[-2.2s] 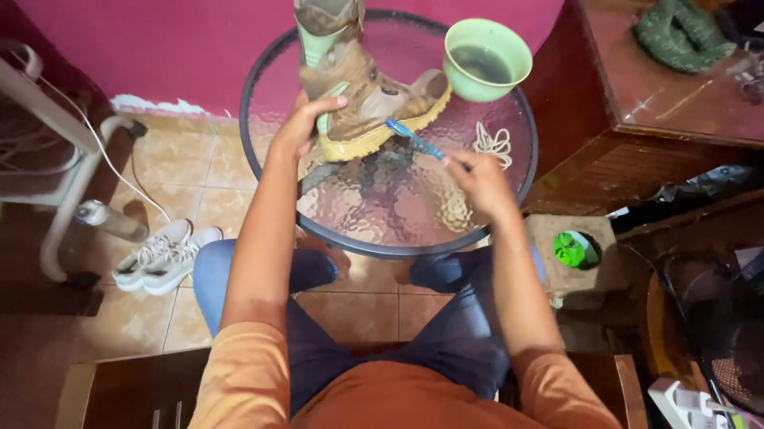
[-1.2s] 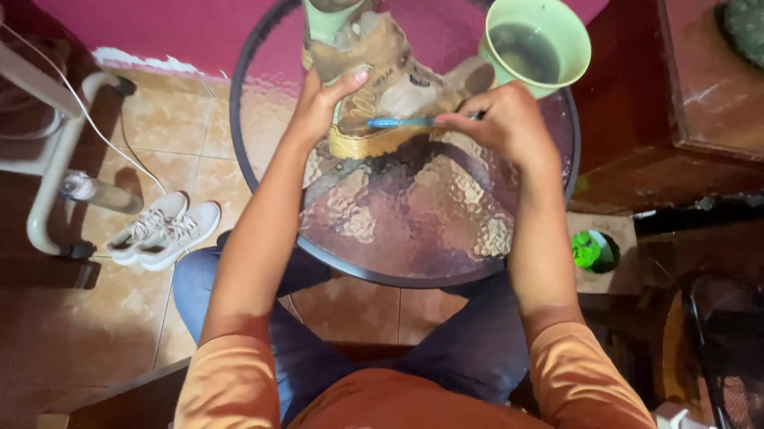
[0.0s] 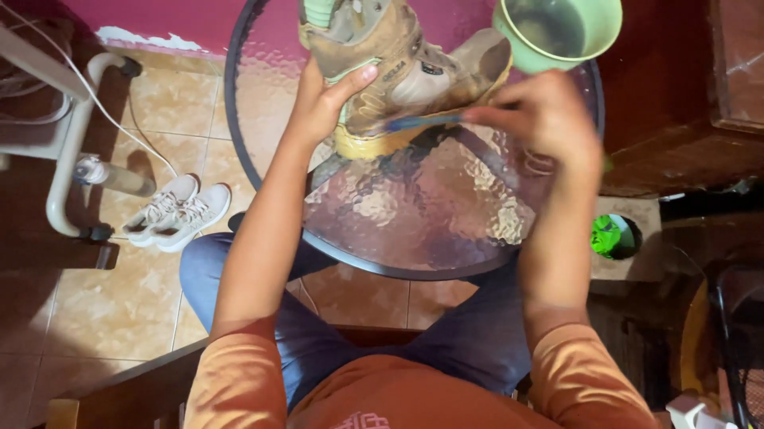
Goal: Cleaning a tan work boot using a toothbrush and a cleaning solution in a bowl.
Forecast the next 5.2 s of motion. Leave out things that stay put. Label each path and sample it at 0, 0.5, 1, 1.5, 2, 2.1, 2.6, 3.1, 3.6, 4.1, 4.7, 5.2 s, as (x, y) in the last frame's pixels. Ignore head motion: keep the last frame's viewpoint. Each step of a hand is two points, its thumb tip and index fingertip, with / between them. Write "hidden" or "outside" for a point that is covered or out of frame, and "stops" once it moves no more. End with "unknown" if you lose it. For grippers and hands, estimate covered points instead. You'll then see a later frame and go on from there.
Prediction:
blue toothbrush: (432, 119) (409, 125) (388, 126) (409, 126) (411, 106) (400, 124) (401, 115) (389, 132) (405, 128) (394, 114) (398, 112) (385, 128)
right hand: (466, 116)/(504, 131) (442, 123)/(462, 118) (409, 125)/(443, 131) (438, 125)/(453, 114) (435, 109)/(443, 97) (419, 128)/(442, 127) (425, 111)/(432, 104) (410, 135)/(431, 132) (430, 128)/(444, 110) (417, 118)/(443, 131) (421, 113)/(431, 112) (408, 132)/(426, 130)

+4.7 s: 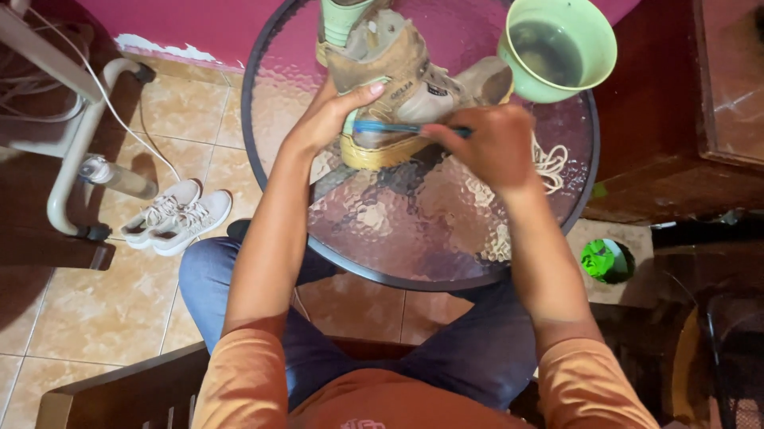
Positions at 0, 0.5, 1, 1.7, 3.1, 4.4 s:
blue toothbrush: (403, 127) (390, 142) (417, 140) (414, 137) (413, 130) (386, 141)
left hand: (381, 88)/(369, 44) (381, 88)/(375, 47) (380, 89)/(361, 39) (380, 90)/(361, 39) (371, 80)/(352, 44) (377, 84)/(361, 41)
right hand: (426, 129)/(435, 129) (413, 147)/(429, 146) (440, 141)/(458, 128) (439, 136)/(455, 130) (440, 124)/(447, 125) (404, 144)/(429, 151)

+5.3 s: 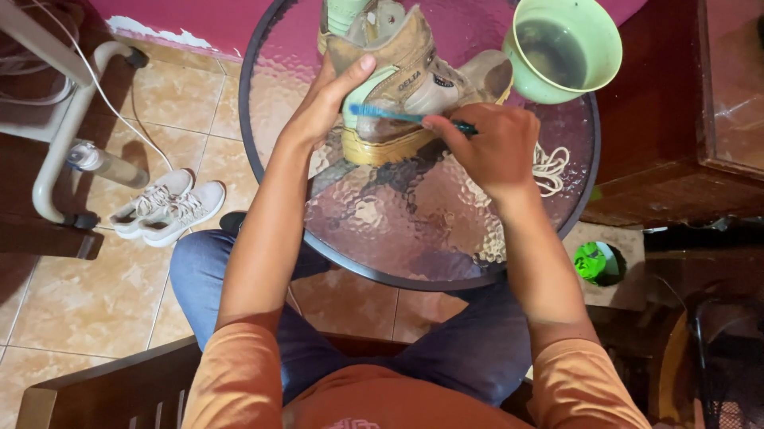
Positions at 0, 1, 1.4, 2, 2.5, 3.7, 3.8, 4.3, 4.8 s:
blue toothbrush: (401, 117) (391, 125) (406, 122) (577, 80) (584, 76) (646, 33) outside (434, 95) (448, 82)
left hand: (371, 61)/(349, 27) (367, 61)/(355, 28) (367, 63)/(356, 25) (371, 66)/(370, 30) (366, 65)/(360, 28) (378, 41)/(384, 20) (379, 44)/(383, 27) (389, 37)/(396, 27) (394, 35)/(344, 35)
right hand: (426, 119)/(442, 117) (412, 132)/(433, 138) (434, 124)/(438, 123) (604, 89)/(596, 86) (604, 77)/(603, 73) (664, 100)/(664, 89) (606, 82)/(610, 66) (459, 106)/(456, 105) (473, 95)/(472, 95)

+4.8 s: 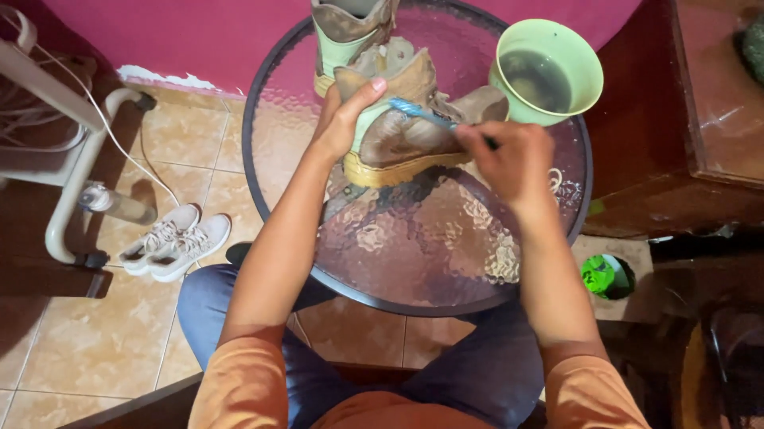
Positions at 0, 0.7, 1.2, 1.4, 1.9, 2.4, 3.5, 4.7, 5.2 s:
blue toothbrush: (434, 119) (393, 149) (437, 121) (417, 136) (438, 111) (442, 106) (421, 140) (443, 148) (423, 150)
left hand: (380, 82)/(335, 81) (373, 78)/(373, 67) (387, 78)/(378, 76) (377, 81)/(366, 80) (371, 72)/(378, 54) (363, 71)/(354, 56) (374, 77)/(352, 58) (380, 84)/(358, 57) (377, 83)/(355, 59)
right hand: (459, 130)/(458, 130) (418, 160)/(434, 166) (462, 136)/(470, 149) (439, 145)/(451, 155) (466, 125)/(467, 141) (467, 119)/(477, 149) (447, 145)/(466, 169) (470, 153)/(476, 152) (448, 155)/(457, 173)

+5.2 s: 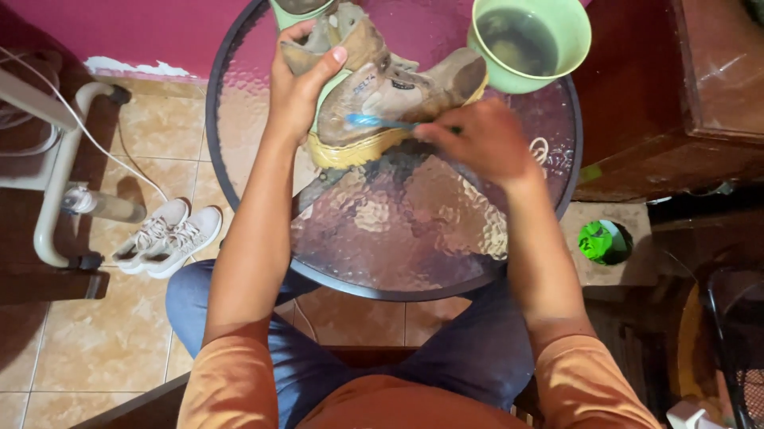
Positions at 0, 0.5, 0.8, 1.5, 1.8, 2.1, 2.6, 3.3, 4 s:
blue toothbrush: (394, 124) (396, 136) (379, 142) (402, 136) (409, 140) (366, 145) (426, 132) (441, 123) (451, 120)
left hand: (339, 53)/(314, 27) (339, 55)/(312, 25) (344, 54)/(316, 24) (342, 56)/(314, 29) (341, 57)/(314, 28) (341, 57)/(313, 29) (338, 58)/(310, 29) (338, 58)/(311, 29) (323, 50)/(304, 28)
right hand: (420, 128)/(432, 147) (423, 141)/(432, 147) (403, 139)/(419, 138) (425, 140)/(440, 141) (428, 141)/(441, 144) (386, 145)/(411, 163) (460, 137)/(478, 145) (469, 125)/(493, 146) (480, 121)/(502, 141)

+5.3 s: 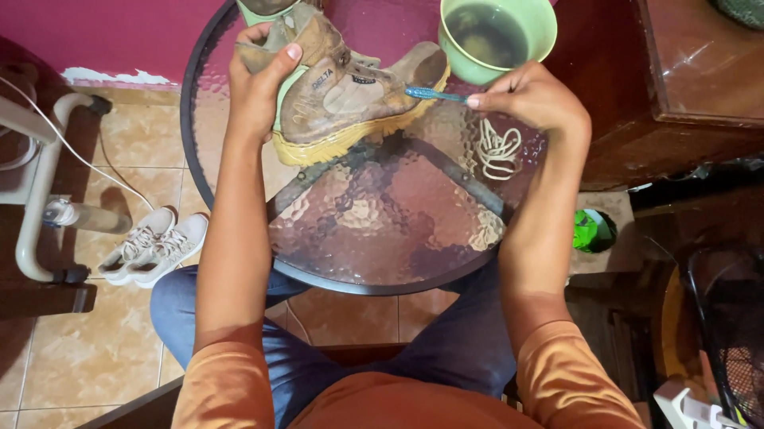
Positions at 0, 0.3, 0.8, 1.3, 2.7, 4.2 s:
blue toothbrush: (445, 97) (442, 111) (469, 83) (440, 89) (453, 85) (494, 66)
left hand: (296, 49)/(273, 30) (295, 49)/(274, 31) (292, 48)/(271, 31) (294, 47)/(272, 29) (308, 59)/(275, 24) (301, 54)/(273, 20)
right hand: (469, 103)/(474, 108) (467, 116)/(472, 123) (494, 94)/(500, 102) (464, 99)/(470, 106) (470, 92)/(477, 106) (523, 75)/(521, 70)

